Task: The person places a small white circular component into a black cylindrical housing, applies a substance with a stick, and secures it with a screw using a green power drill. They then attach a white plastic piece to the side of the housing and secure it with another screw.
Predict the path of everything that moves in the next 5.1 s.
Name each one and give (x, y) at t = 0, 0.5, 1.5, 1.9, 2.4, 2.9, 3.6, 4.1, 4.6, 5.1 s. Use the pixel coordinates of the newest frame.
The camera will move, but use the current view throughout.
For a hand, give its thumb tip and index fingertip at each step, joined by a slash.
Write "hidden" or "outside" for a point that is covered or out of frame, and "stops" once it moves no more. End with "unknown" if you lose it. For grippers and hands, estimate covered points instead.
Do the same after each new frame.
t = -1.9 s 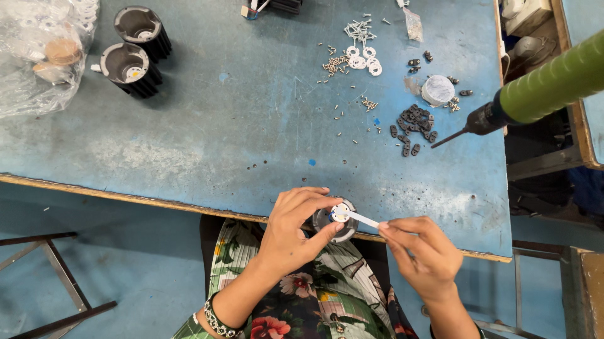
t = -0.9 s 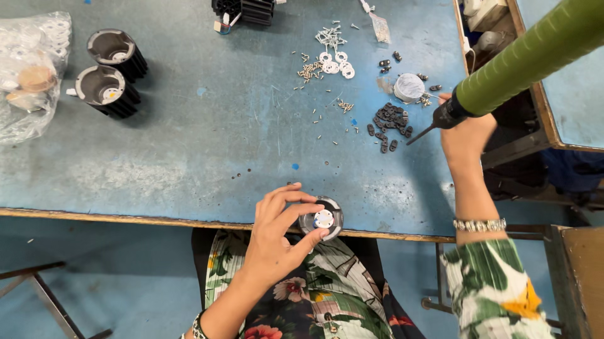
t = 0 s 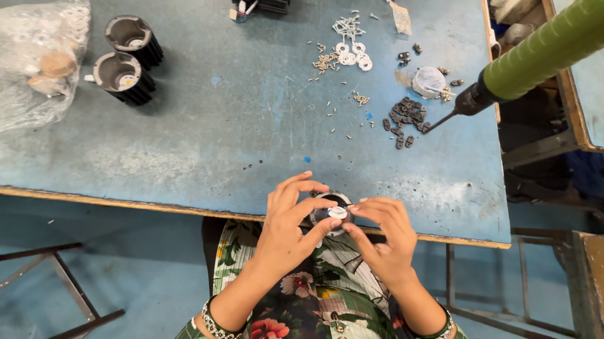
left hand: (336, 223)/(333, 206) (336, 222)/(330, 199) (332, 222)/(326, 196) (334, 217)/(332, 193) (333, 214)/(329, 195) (334, 220)/(325, 193) (335, 230)/(342, 205) (338, 230)/(344, 206) (339, 232)/(337, 188) (325, 227)/(313, 187)

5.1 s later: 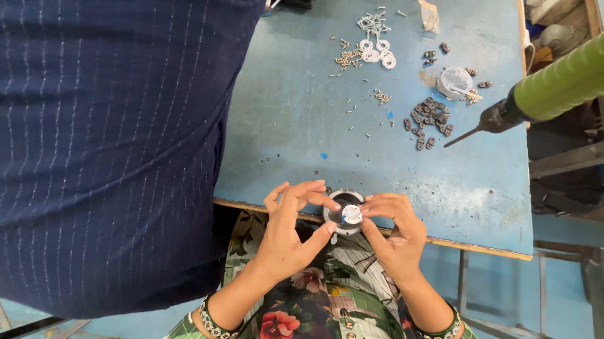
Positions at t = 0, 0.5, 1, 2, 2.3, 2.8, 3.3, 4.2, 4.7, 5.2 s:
left hand: (331, 227)/(321, 185) (342, 245)/(320, 183) (344, 243)/(327, 185) (343, 226)/(341, 185) (344, 225)/(335, 175) (344, 226)/(332, 175) (343, 224)/(333, 175) (340, 221)/(345, 207) (332, 229)/(339, 216) (332, 228)/(333, 221)
right hand: (362, 219)/(366, 212) (363, 219)/(368, 211) (361, 225)/(369, 211) (335, 242)/(369, 205) (338, 239)/(367, 208) (354, 222)/(361, 216) (357, 219)/(361, 212) (357, 217)/(361, 210) stops

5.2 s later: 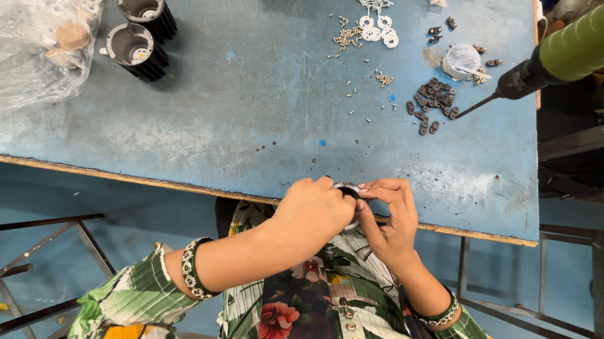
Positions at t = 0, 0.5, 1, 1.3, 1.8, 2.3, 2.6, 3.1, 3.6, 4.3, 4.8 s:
black cylindrical housing: (347, 204) (355, 200) (361, 198) (355, 209) (343, 210) (345, 211) (344, 213) (344, 213) (344, 213) (341, 204) (342, 200)
left hand: (334, 216)/(335, 209) (338, 213)/(336, 209) (342, 212)/(340, 207) (336, 212)/(339, 208) (301, 193)/(304, 187) (318, 229)/(324, 217) (318, 218)/(322, 216) (318, 214)/(328, 209) (317, 214)/(331, 208) (311, 210)/(328, 207) (311, 208)/(333, 205)
right hand: (361, 201)/(366, 192) (362, 202)/(368, 191) (365, 198)/(366, 187) (366, 198)/(367, 184) (366, 201)/(365, 187) (363, 198)/(363, 184) (361, 200)/(362, 187) (362, 201)/(362, 188) (362, 200)/(363, 187) (373, 177)/(369, 165) (399, 137)/(399, 130)

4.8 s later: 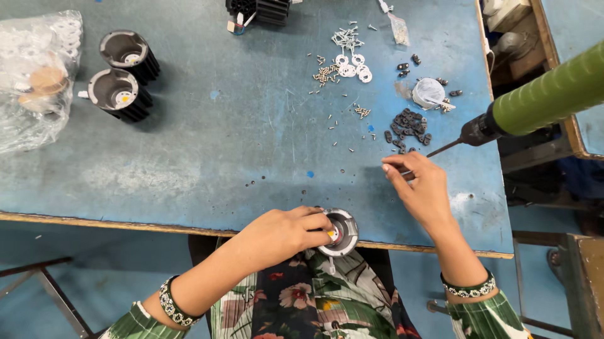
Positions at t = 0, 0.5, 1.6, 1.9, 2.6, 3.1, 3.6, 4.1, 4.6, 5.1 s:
green power drill: (538, 102) (538, 102) (535, 114) (520, 132) (507, 137) (502, 134) (512, 165) (508, 172) (509, 162) (522, 173)
small metal screw: hidden (365, 114) hidden hidden (371, 171) (371, 172) (367, 187) (364, 187) (370, 182) (376, 189)
right hand: (385, 167)/(384, 160) (382, 134)/(367, 118) outside/(588, 56) outside/(528, 100) (595, 180)/(500, 119) (583, 172)/(510, 101) outside/(544, 139) outside/(551, 127) outside/(534, 127) outside/(549, 136)

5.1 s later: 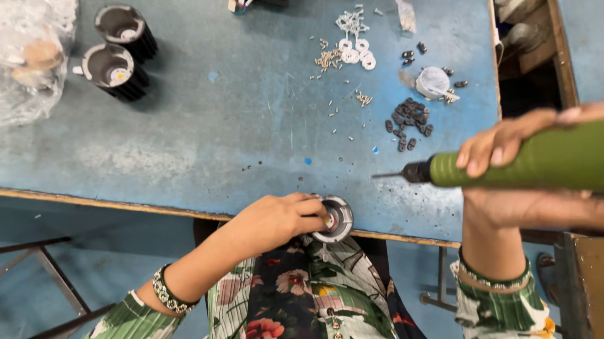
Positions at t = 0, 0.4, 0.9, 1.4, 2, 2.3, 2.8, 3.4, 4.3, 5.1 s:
green power drill: (519, 163) (522, 147) (523, 152) (522, 144) (519, 143) (517, 144) (507, 172) (509, 176) (513, 180) (493, 216)
small metal screw: (372, 177) (377, 168) (373, 174) (371, 172) (375, 175) (366, 183) (348, 196) (346, 200) (349, 198) (350, 220)
left hand: (299, 225)/(325, 224) (302, 226)/(324, 225) (299, 225)/(324, 224) (302, 225)/(325, 222) (302, 228)/(326, 219) (318, 233)/(323, 200) (351, 209)/(346, 190) (347, 206)/(343, 198) (349, 203)/(348, 196) (320, 252)/(324, 221)
right hand: outside/(549, 126) outside/(533, 129) outside/(522, 142) outside/(513, 124) outside/(516, 120) outside/(517, 127) outside/(557, 171) outside/(574, 177) outside/(568, 182) (574, 223)/(555, 217)

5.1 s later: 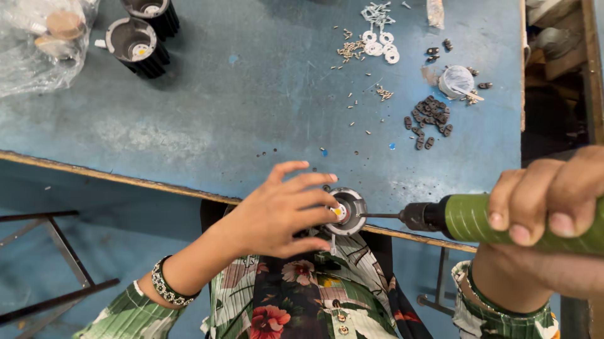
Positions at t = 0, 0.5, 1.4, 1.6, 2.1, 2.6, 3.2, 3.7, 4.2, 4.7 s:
green power drill: (510, 220) (503, 237) (494, 237) (481, 230) (472, 226) (455, 224) (516, 214) (518, 211) (514, 203) (522, 201)
small metal screw: (360, 215) (360, 220) (354, 221) (349, 214) (340, 211) hidden hidden hidden hidden hidden
left hand: (327, 244)/(333, 214) (326, 221)/(335, 220) (325, 220)/(337, 220) (326, 225)/(337, 221) (326, 230)/(338, 222) (329, 230)/(342, 224) (325, 232)/(341, 219) (324, 230)/(346, 214) (322, 177)/(318, 155) (336, 146)/(330, 142)
right hand: (598, 233)/(576, 226) (566, 266)/(563, 259) (526, 264)/(540, 267) (530, 258)/(534, 256) (507, 241)/(499, 239) (489, 208)/(475, 232) (578, 221)/(580, 223) (553, 216)/(570, 210) (583, 196)/(559, 201) outside/(560, 202)

